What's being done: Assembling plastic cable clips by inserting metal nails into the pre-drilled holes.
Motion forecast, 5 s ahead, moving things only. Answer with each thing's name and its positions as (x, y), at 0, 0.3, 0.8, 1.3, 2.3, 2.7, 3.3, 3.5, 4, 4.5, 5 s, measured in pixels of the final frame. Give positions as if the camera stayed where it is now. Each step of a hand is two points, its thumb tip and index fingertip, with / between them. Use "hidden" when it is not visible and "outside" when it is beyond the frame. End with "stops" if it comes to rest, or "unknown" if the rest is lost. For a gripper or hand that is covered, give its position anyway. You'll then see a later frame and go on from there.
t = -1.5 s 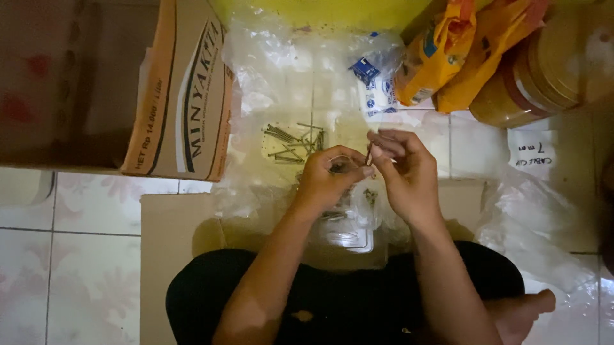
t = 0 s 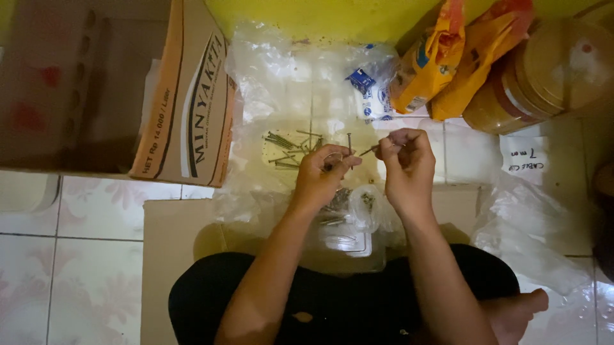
small clear plastic container of nails: (332, 161) (331, 160) (324, 157) (334, 167) (322, 155) (328, 160) (342, 166) (344, 168) (346, 166) (345, 164) (332, 153)
long metal nail: (368, 150) (360, 145) (352, 152) (378, 145) (367, 142) (377, 137) (399, 130) (386, 134) (377, 132) (404, 121) (365, 159)
dark flat-headed metal nail: (349, 143) (348, 141) (339, 136) (359, 152) (340, 157) (358, 159) (356, 155) (351, 158) hidden hidden hidden
left hand: (355, 160)/(352, 154) (349, 159)/(347, 150) (345, 151)/(342, 144) (361, 169)/(358, 147) (345, 152)/(336, 140) (350, 152)/(347, 148) (362, 171)/(352, 155) (362, 173)/(353, 157) (364, 175)/(357, 158) (358, 165)/(363, 157) (349, 154)/(349, 146)
right hand: (387, 140)/(392, 138) (378, 136)/(384, 138) (360, 166)/(361, 161) (374, 155)/(368, 133) (346, 176)/(351, 161) (352, 161)/(352, 154) (367, 150)/(378, 147) (357, 157)/(366, 153) (354, 164)/(359, 145) (378, 142)/(383, 127) (379, 144)/(370, 136)

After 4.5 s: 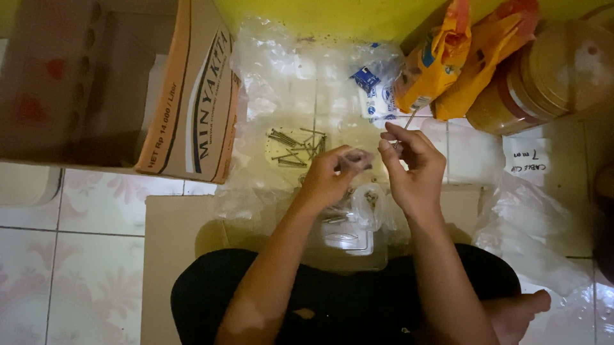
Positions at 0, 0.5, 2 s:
small clear plastic container of nails: (349, 162) (336, 151) (329, 154)
long metal nail: (410, 120) (369, 158) hidden
left hand: (362, 164)/(367, 156) (353, 153)/(353, 144) (360, 163)/(334, 161)
right hand: (383, 141)/(388, 126) (383, 142)/(375, 134) (365, 157)/(368, 155)

